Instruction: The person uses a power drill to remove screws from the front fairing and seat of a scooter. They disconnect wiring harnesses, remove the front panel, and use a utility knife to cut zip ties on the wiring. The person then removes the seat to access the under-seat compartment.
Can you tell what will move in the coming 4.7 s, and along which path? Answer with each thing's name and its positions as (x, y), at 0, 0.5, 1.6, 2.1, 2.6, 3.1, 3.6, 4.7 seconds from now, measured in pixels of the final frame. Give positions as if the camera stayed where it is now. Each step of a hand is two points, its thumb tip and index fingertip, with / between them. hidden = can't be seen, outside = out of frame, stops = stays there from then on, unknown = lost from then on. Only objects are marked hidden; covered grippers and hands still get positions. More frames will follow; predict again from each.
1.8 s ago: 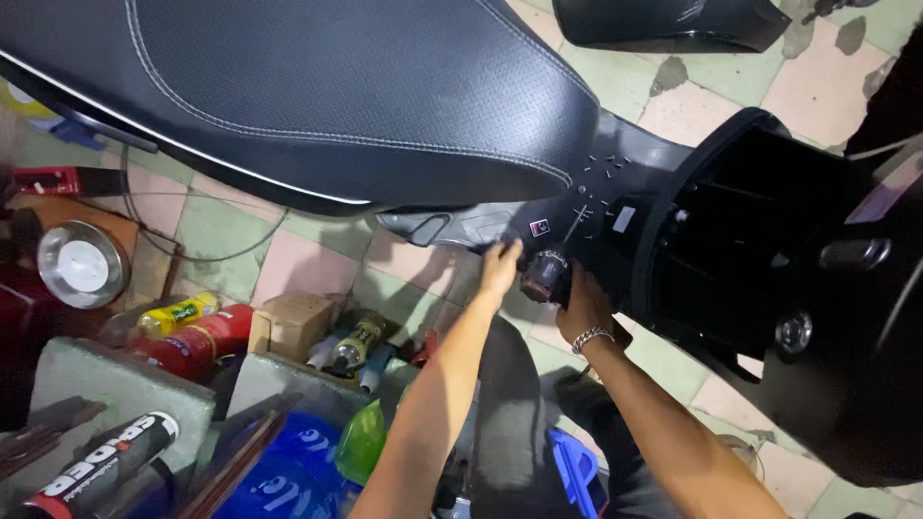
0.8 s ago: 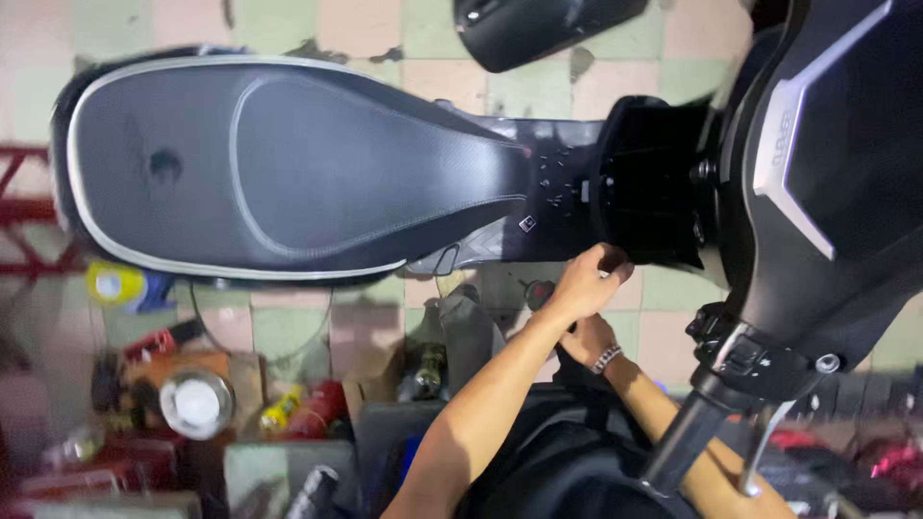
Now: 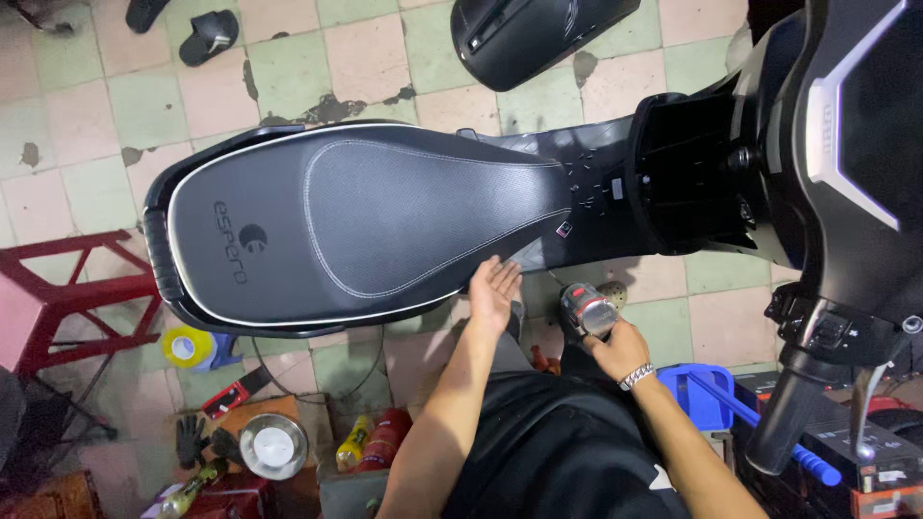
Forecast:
cordless power drill: (587, 308) (564, 310) (661, 378) (640, 359) (620, 340) (651, 349) (708, 282) (696, 220)
black hinged scooter seat: (353, 223) (353, 223) (353, 223) (353, 223) (434, 229) (686, 111) outside outside
left hand: (494, 261)/(504, 259) (565, 296)/(570, 305) (627, 359)/(637, 362) (603, 366)/(591, 371) (380, 296)/(386, 292) (702, 268)/(681, 250) (705, 220)/(697, 214) (634, 215)/(623, 206)
right hand: (586, 339)/(597, 326) (577, 345)/(586, 299) (738, 230)/(747, 214) (640, 407)/(633, 374) (644, 357)/(631, 331) (661, 369)/(669, 362) (696, 308)/(702, 285) (723, 237)/(703, 194)

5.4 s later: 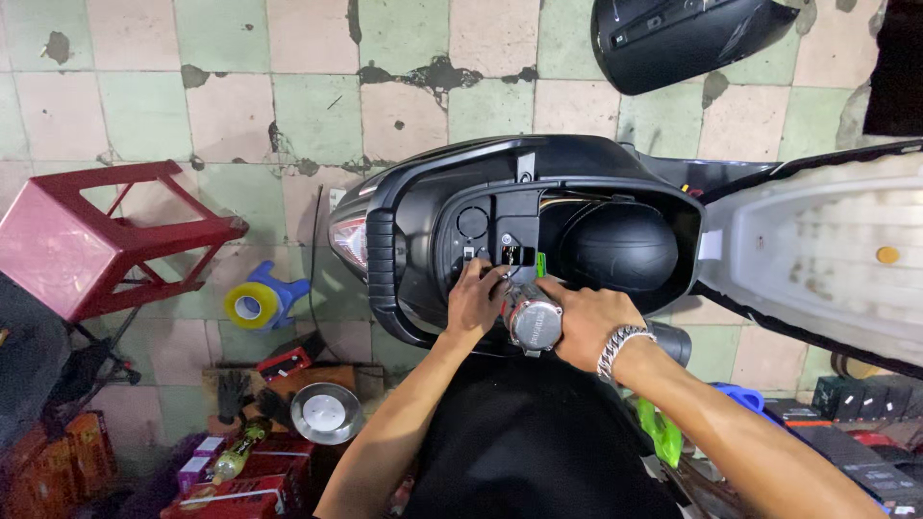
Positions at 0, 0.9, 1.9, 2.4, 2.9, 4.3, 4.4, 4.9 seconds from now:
cordless power drill: (531, 317) (546, 342) (516, 336) (513, 325) (503, 333) (577, 311) (573, 302) (570, 305)
black helmet with cream visor: (622, 248) (622, 248) (622, 248) (622, 248) (622, 248) (487, 224) (490, 224) (473, 260)
left hand: (504, 284)/(507, 267) (499, 291)/(493, 286) (491, 289)/(484, 271) (493, 295)/(489, 274) (486, 282)/(487, 269) (506, 259)/(497, 238) (516, 254)/(509, 232) (503, 287)/(490, 280)
right hand: (555, 334)/(542, 280) (564, 368)/(555, 300) (534, 318)/(510, 298) (532, 341)/(521, 296) (527, 351)/(519, 297) (589, 329)/(599, 283) (586, 330)/(594, 282) (583, 332)/(586, 285)

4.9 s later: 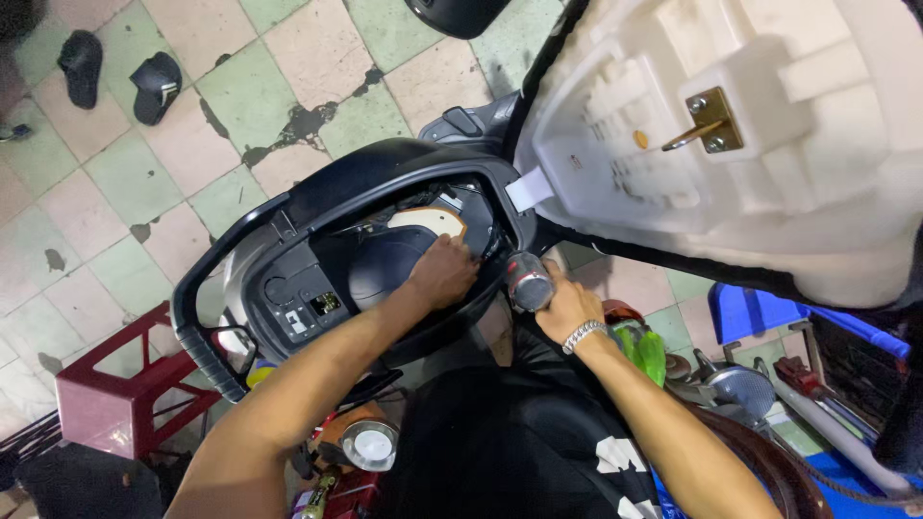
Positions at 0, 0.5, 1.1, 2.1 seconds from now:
cordless power drill: (528, 281) (521, 277) (514, 278) (499, 281)
right hand: (543, 305)/(543, 259) (537, 306)/(542, 259) (535, 303)/(533, 258) (525, 299)/(515, 256)

